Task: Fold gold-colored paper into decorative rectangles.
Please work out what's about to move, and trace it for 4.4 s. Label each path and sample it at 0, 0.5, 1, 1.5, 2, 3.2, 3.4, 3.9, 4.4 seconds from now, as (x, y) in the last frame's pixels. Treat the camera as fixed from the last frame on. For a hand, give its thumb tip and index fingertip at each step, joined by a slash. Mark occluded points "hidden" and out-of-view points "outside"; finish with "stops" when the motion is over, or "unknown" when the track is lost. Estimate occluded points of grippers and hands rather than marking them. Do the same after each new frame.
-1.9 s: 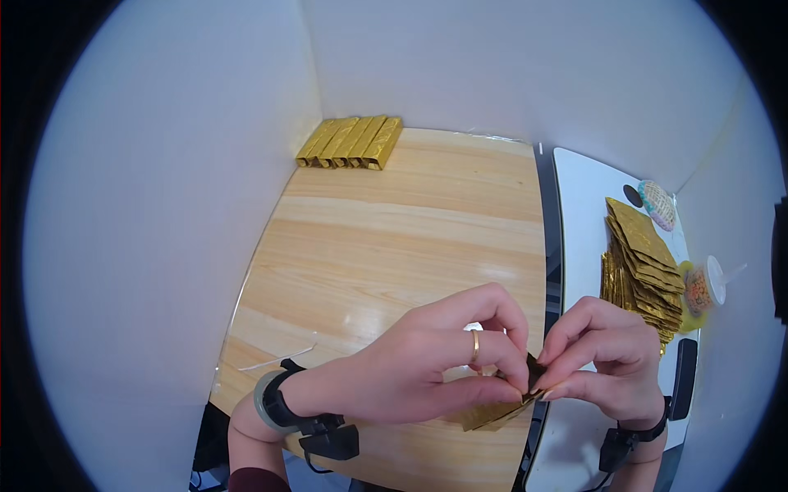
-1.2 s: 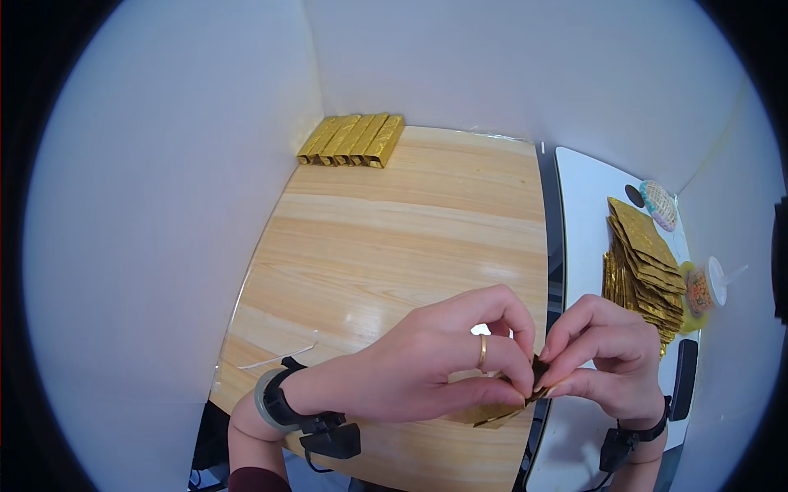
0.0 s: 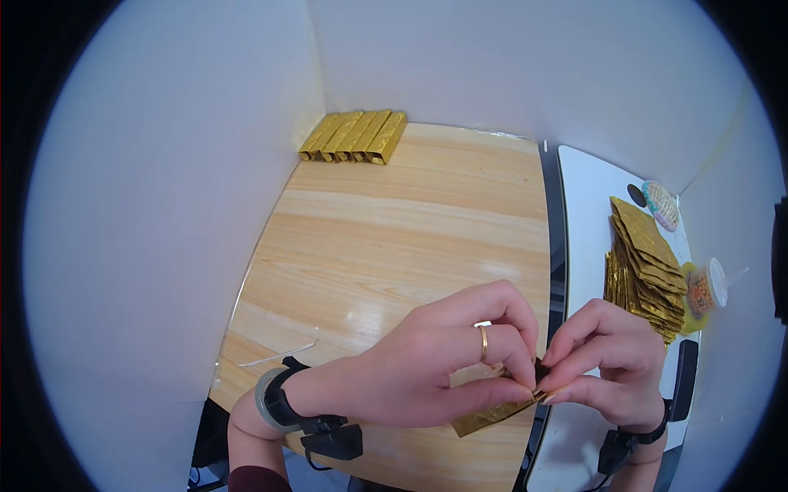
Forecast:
folded gold paper rectangle: (499, 411) (467, 426) (548, 269) (559, 299) (532, 401) (490, 427) (482, 424) (490, 422) (486, 429)
left hand: (515, 401)/(528, 389) (520, 390)/(529, 377) (432, 270)/(453, 239) (468, 276)/(471, 238) (507, 387)/(539, 340) (516, 369)/(526, 352) (516, 365)/(525, 350) (518, 359)/(528, 344) (525, 358)/(534, 345)
right hand: (539, 402)/(540, 381) (529, 404)/(531, 385) (637, 280)/(639, 287) (678, 262)/(661, 272) (526, 400)/(531, 328) (550, 380)/(543, 363) (548, 381)/(541, 367) (550, 380)/(545, 366) (547, 388)/(539, 379)

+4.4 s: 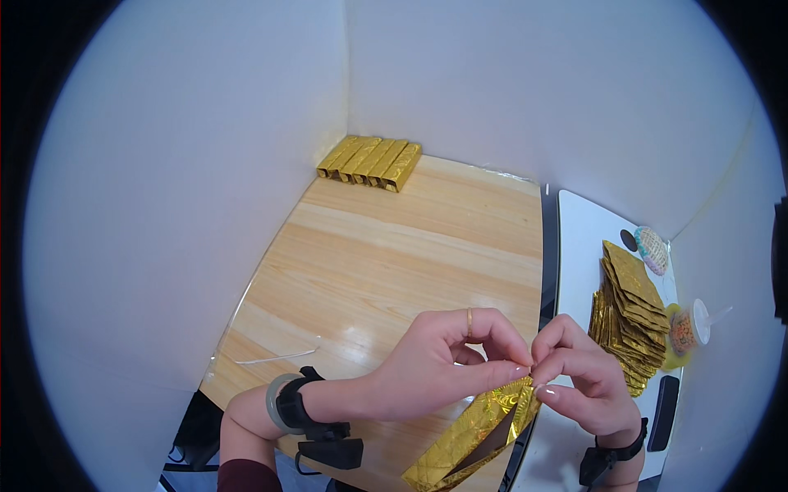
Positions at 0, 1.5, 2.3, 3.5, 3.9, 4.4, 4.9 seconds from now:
folded gold paper rectangle: (475, 434) (524, 416) (534, 378) (517, 341) (521, 348) (513, 342) (494, 336)
left hand: (514, 372)/(522, 361) (506, 380)/(508, 371) (503, 353)/(495, 347) (485, 334)/(470, 319) (483, 334)/(473, 323) (456, 303)/(454, 287) (432, 283)/(438, 274)
right hand: (531, 401)/(524, 393) (535, 366)/(546, 351) (536, 390)/(552, 353) (526, 371)/(537, 343) (527, 373)/(546, 352) (539, 380)/(541, 346) (527, 388)/(525, 357)

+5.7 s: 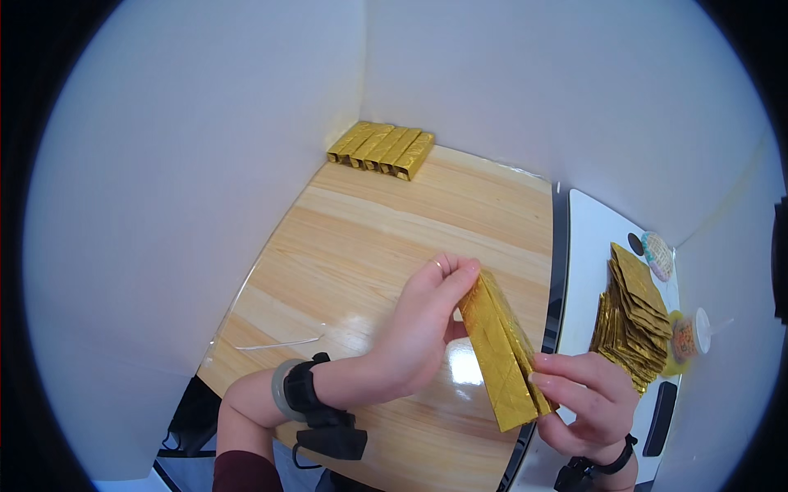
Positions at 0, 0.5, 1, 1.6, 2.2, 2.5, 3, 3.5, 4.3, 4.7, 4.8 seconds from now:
folded gold paper rectangle: (504, 349) (520, 345) (538, 310) (554, 317) (561, 321) (563, 322) (576, 318) (584, 321) (586, 362) (585, 371) (583, 373)
left hand: (469, 264)/(475, 271) (502, 289)/(497, 276) (515, 385)/(546, 280) (502, 396)/(554, 346) (521, 414)/(561, 367) (514, 415)/(561, 377) (503, 422)/(558, 379) (504, 418)/(557, 372) (509, 379)/(551, 383) (508, 379)/(545, 381) (498, 372)/(533, 370)
right hand: (530, 403)/(528, 378) (540, 383)/(543, 368) (537, 380)/(560, 360) (550, 402)/(564, 392) (548, 419)/(564, 405) (554, 420)/(565, 408) (550, 422)/(559, 414) (543, 430)/(551, 422) (661, 340)/(668, 287) (638, 353)/(648, 308) (642, 354)/(651, 309)

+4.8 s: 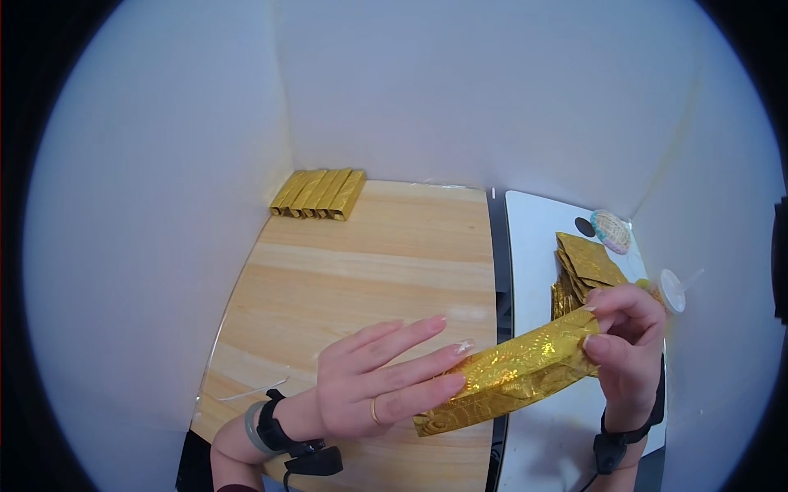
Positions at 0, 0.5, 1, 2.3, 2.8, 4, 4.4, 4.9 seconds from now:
folded gold paper rectangle: (512, 373) (504, 383) (503, 380) (496, 384) (498, 381) (495, 364) (495, 357) (495, 336)
left hand: (430, 385)/(460, 378) (433, 396)/(463, 382) (437, 395)/(463, 381) (462, 408)/(483, 375) (453, 402)/(473, 388) (451, 411)/(455, 324) (448, 394)/(465, 317) (434, 377)/(445, 311)
right hand: (577, 342)/(577, 295) (546, 371)/(536, 322) (550, 382)/(550, 331) (525, 396)/(534, 366) (499, 403)/(501, 386) (559, 368)/(572, 334) (557, 373)/(567, 301) (542, 393)/(560, 304)

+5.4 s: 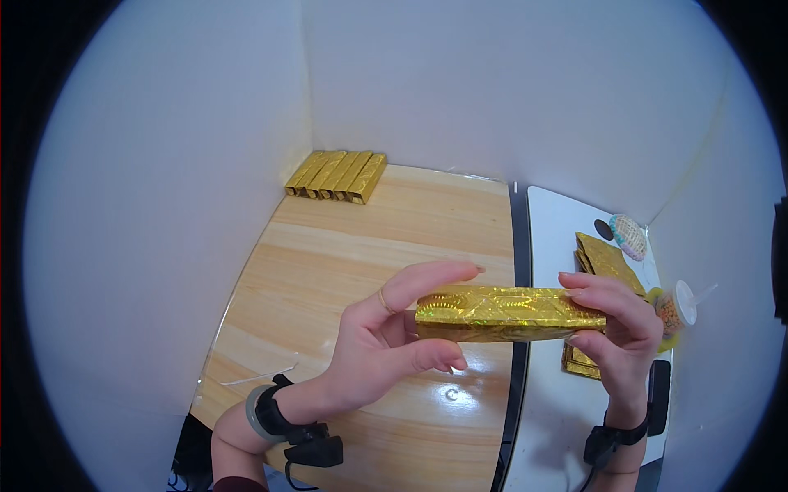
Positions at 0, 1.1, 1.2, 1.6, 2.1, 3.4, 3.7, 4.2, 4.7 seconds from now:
folded gold paper rectangle: (510, 314) (503, 326) (500, 322) (504, 318) (501, 323) (372, 174) (393, 188) (384, 177) (384, 177)
left hand: (453, 348)/(466, 271) (457, 346)/(467, 295) (452, 338)/(462, 291) (459, 339)/(461, 271) (455, 353)/(469, 299) (386, 210)/(377, 176) (384, 222)/(379, 190) (416, 226)/(399, 203) (431, 247)/(415, 218)
right hand: (554, 351)/(571, 291) (553, 359)/(573, 302) (551, 363)/(575, 293) (545, 362)/(572, 297) (565, 348)/(567, 312) (557, 295)/(550, 260) (548, 299)/(539, 275) (541, 301)/(530, 288) (604, 286)/(618, 256)

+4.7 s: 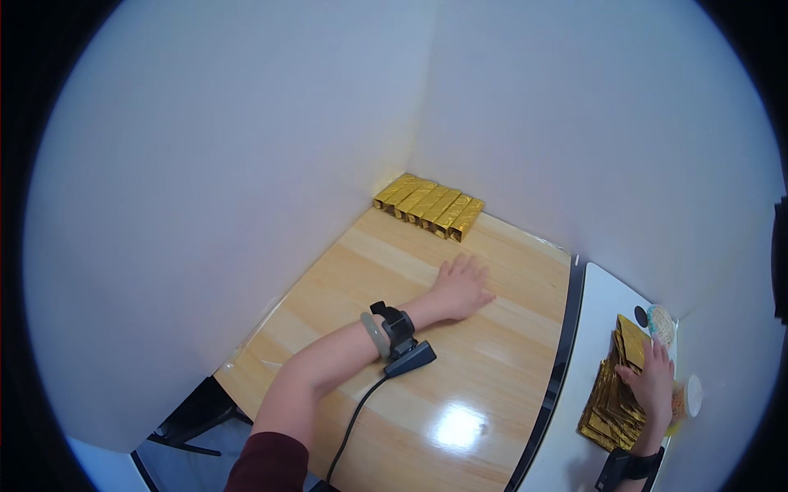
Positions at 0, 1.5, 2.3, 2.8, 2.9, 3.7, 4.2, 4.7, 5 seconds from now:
gold paper sheet with beige back: hidden (506, 380) (496, 369) (490, 367) (491, 365) (473, 372) (480, 386) stops
left hand: (487, 295)/(478, 265) (479, 382)/(500, 357) (452, 406)/(451, 402) (444, 408)/(459, 403) (446, 382)/(469, 376) (450, 419)/(458, 413) (443, 426)/(442, 419) stops
right hand: (625, 364)/(644, 340) (525, 399)/(534, 374) (512, 421)/(516, 416) (539, 408)/(536, 396) (535, 409)/(533, 394) (498, 431)/(497, 410) (499, 438)/(502, 433) (500, 433)/(512, 428) (501, 436)/(516, 429)

